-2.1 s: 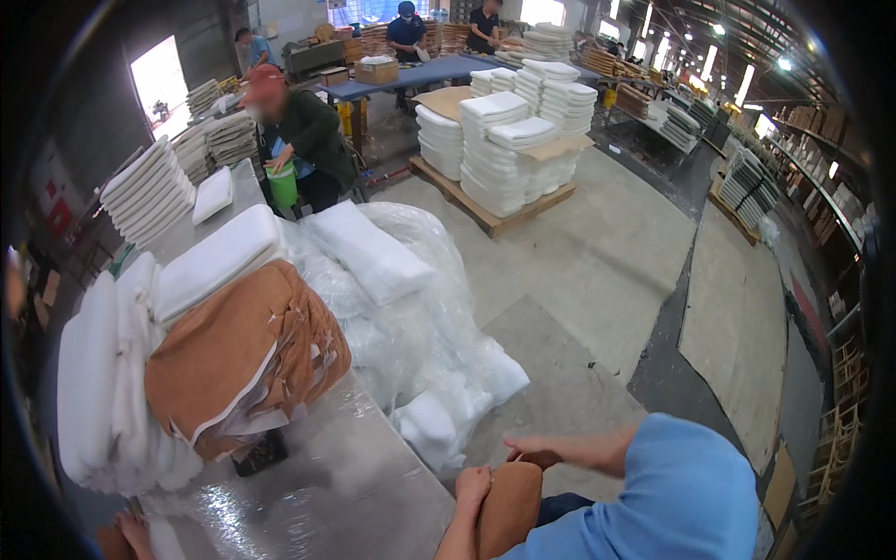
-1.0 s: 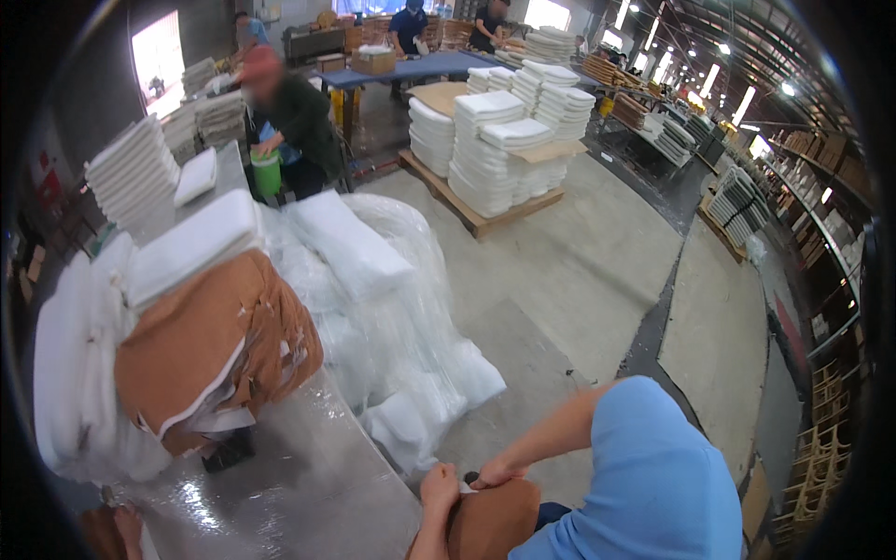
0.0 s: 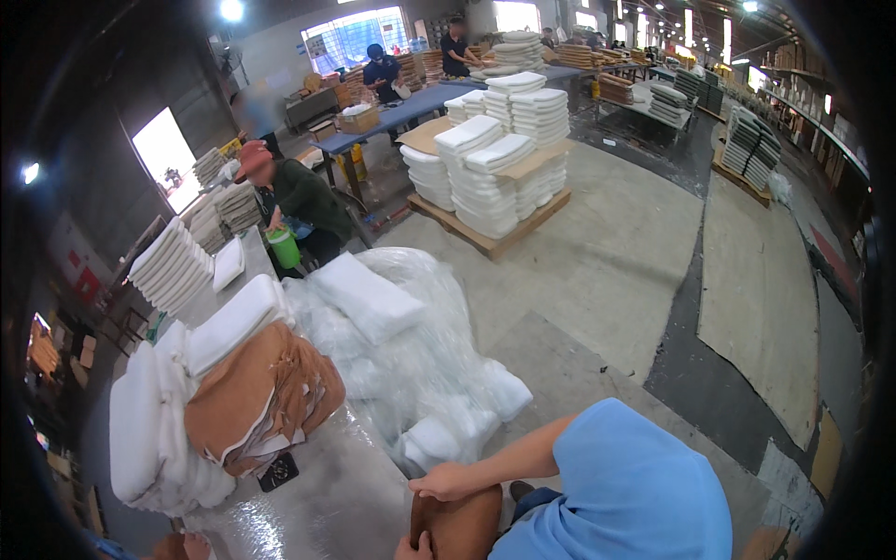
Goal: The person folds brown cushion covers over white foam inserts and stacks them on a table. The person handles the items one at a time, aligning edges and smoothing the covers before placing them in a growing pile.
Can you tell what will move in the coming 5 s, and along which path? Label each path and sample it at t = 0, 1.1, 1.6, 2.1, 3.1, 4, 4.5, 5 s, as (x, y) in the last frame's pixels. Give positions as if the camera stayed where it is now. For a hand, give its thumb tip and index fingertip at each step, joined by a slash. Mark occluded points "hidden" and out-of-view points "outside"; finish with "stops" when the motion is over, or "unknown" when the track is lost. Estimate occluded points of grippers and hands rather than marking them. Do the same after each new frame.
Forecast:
foam cushion in brown cover: (456, 524) (450, 527) (452, 527) (449, 530) (481, 548) (431, 551) (438, 555) (386, 557)
left hand: (427, 530)/(419, 532) (408, 548)/(404, 546) (404, 557)/(400, 558) outside outside outside outside outside
right hand: (423, 493)/(422, 491) (405, 492)/(406, 491) (418, 485)/(416, 480) (435, 479)/(447, 459) (461, 481)/(492, 481) (415, 458)/(424, 469) (424, 496)/(427, 475) (365, 454)/(363, 451)

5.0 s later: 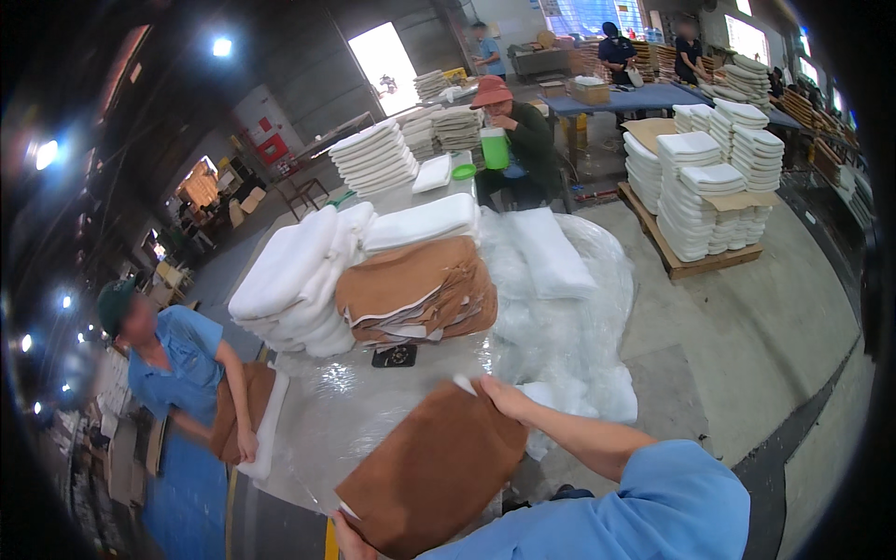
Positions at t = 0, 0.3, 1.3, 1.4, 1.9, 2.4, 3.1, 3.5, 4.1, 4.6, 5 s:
foam cushion in brown cover: (431, 469) (416, 445) (452, 439) (464, 429) (459, 437) (458, 443) (448, 442) (407, 456) (406, 448) (407, 455) (407, 455)
small white scrap: hidden hidden hidden hidden hidden hidden hidden hidden (371, 490) (330, 536) hidden
left hand: (339, 506)/(356, 496) (353, 517)/(362, 505) (428, 472)/(415, 446) (436, 451)/(425, 424) (439, 430)/(420, 405) (438, 397)/(415, 374) (426, 395)/(403, 381) (364, 416)/(369, 413) (375, 492)/(378, 486) (327, 539)/(327, 540) (345, 509)/(340, 510)
right hand: (480, 378)/(477, 377) (456, 342)/(436, 359) (437, 352)/(421, 364) (453, 341)/(439, 348) (422, 351)/(429, 339) (414, 353)/(417, 350) (401, 356)/(410, 353) (370, 399)/(370, 397) (377, 490)/(358, 484) (385, 471)/(374, 464) (391, 475)/(383, 470)

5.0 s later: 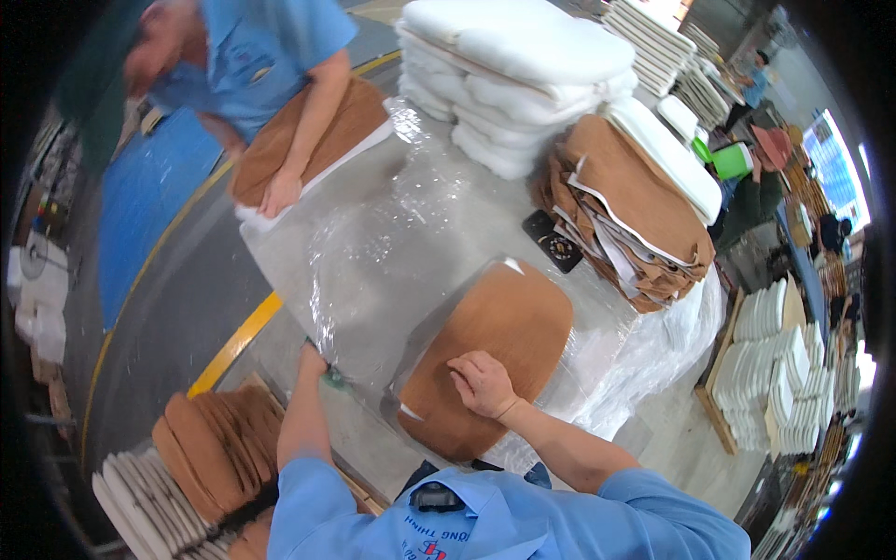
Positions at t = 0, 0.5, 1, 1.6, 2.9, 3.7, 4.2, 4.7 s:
foam cushion in brown cover: (486, 360) (486, 360) (522, 365) (554, 388) (554, 397) (550, 391) (554, 383) (570, 380)
left hand: (338, 339)/(327, 330) (377, 345)/(374, 336) (516, 412)/(503, 360) (558, 408)/(561, 344) (587, 298)/(585, 297) (575, 273)/(570, 285) (572, 273)/(571, 284) (576, 285)/(570, 294)
right hand: (455, 375)/(452, 365) (485, 339)/(482, 329) (549, 381)/(535, 369) (600, 345)/(618, 331) (602, 279)/(598, 276) (585, 288)/(579, 273) (583, 271)/(580, 271) (586, 284)/(584, 282)

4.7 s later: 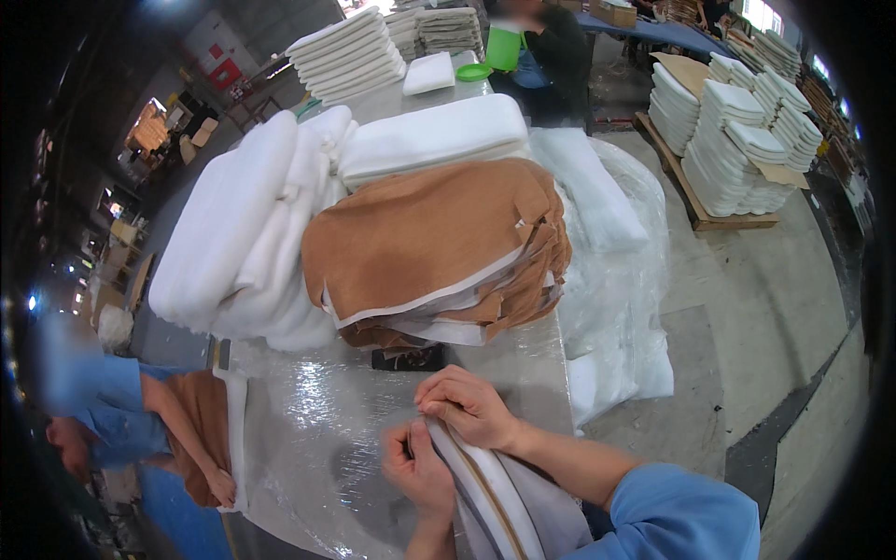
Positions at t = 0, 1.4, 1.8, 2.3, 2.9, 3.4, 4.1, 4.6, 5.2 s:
foam cushion in brown cover: (497, 497) (495, 502) (490, 490) (480, 480) (504, 478) (502, 465) (491, 470) (487, 465) (500, 474)
left hand: (417, 424)/(424, 431) (467, 356)/(500, 347) (414, 307)/(493, 311) (382, 397)/(392, 354) (445, 416)/(432, 387) (384, 350)/(404, 327) (423, 316)/(425, 297) (401, 386)/(414, 352) (438, 399)/(435, 381)
right hand: (428, 410)/(426, 409) (440, 431)/(440, 426) (444, 426)/(449, 426) (462, 396)/(447, 389) (460, 392)/(443, 381) (425, 279)/(389, 309) (460, 360)/(419, 303) (457, 388)/(425, 351) (447, 383)/(433, 373)

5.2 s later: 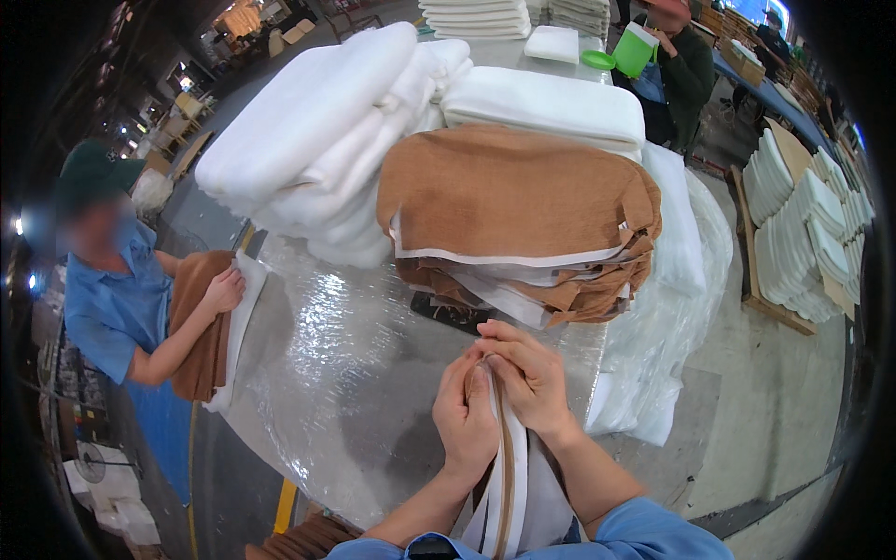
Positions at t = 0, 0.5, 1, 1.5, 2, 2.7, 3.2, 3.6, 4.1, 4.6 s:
foam cushion in brown cover: (510, 469) (500, 457) (506, 457) (501, 459) (482, 426) (480, 441) (518, 468) (514, 449) (521, 455) (521, 447)
left hand: (478, 371)/(480, 350) (467, 392)/(473, 389) (440, 307)/(456, 318) (548, 366)/(543, 362) (414, 283)/(457, 282) (393, 292)/(430, 291) (477, 376)/(469, 339) (478, 365)/(481, 355) (486, 374)/(482, 380) (556, 318)/(557, 314)
right hand: (494, 358)/(483, 343) (484, 381)/(479, 374) (463, 378)/(461, 371) (469, 394)/(458, 378) (476, 246)/(446, 256) (439, 343)/(429, 299) (484, 366)/(469, 328) (503, 362)/(486, 328) (495, 367)/(491, 357) (468, 365)/(468, 355)

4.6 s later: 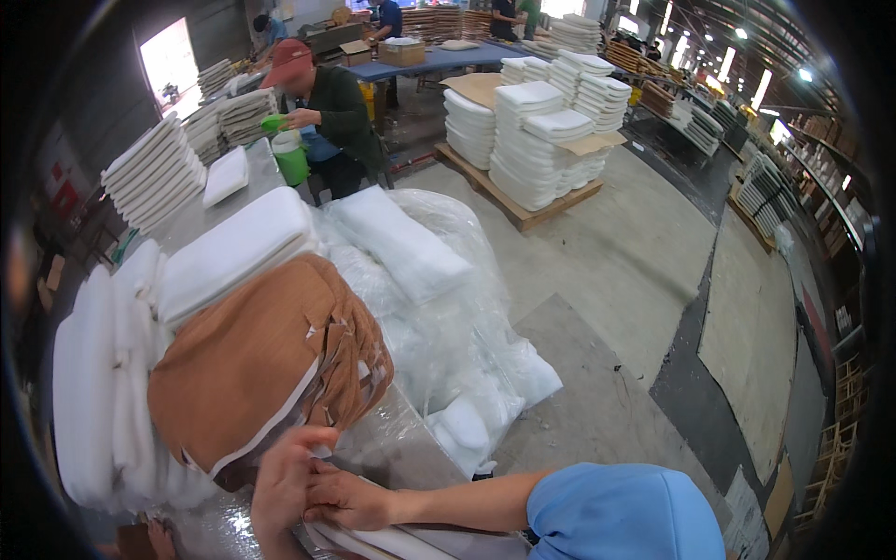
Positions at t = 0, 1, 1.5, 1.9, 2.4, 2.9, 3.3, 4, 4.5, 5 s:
foam cushion in brown cover: (399, 543) (410, 551) outside (406, 554) (437, 556) (427, 555) outside outside outside outside
left hand: (309, 456)/(317, 444) (240, 527)/(265, 526) outside outside outside (369, 524)/(325, 501) (339, 485)/(325, 467) (308, 516)/(305, 512) (311, 531)/(309, 529) (320, 518)/(310, 505)
right hand: (310, 521)/(305, 515) (501, 542)/(477, 513) (449, 454)/(431, 463) (343, 410)/(320, 422) (390, 467)/(374, 439) (385, 459)/(368, 465) (370, 487)/(361, 479) (315, 482)/(298, 482) (301, 499)/(303, 508) (310, 482)/(297, 490)

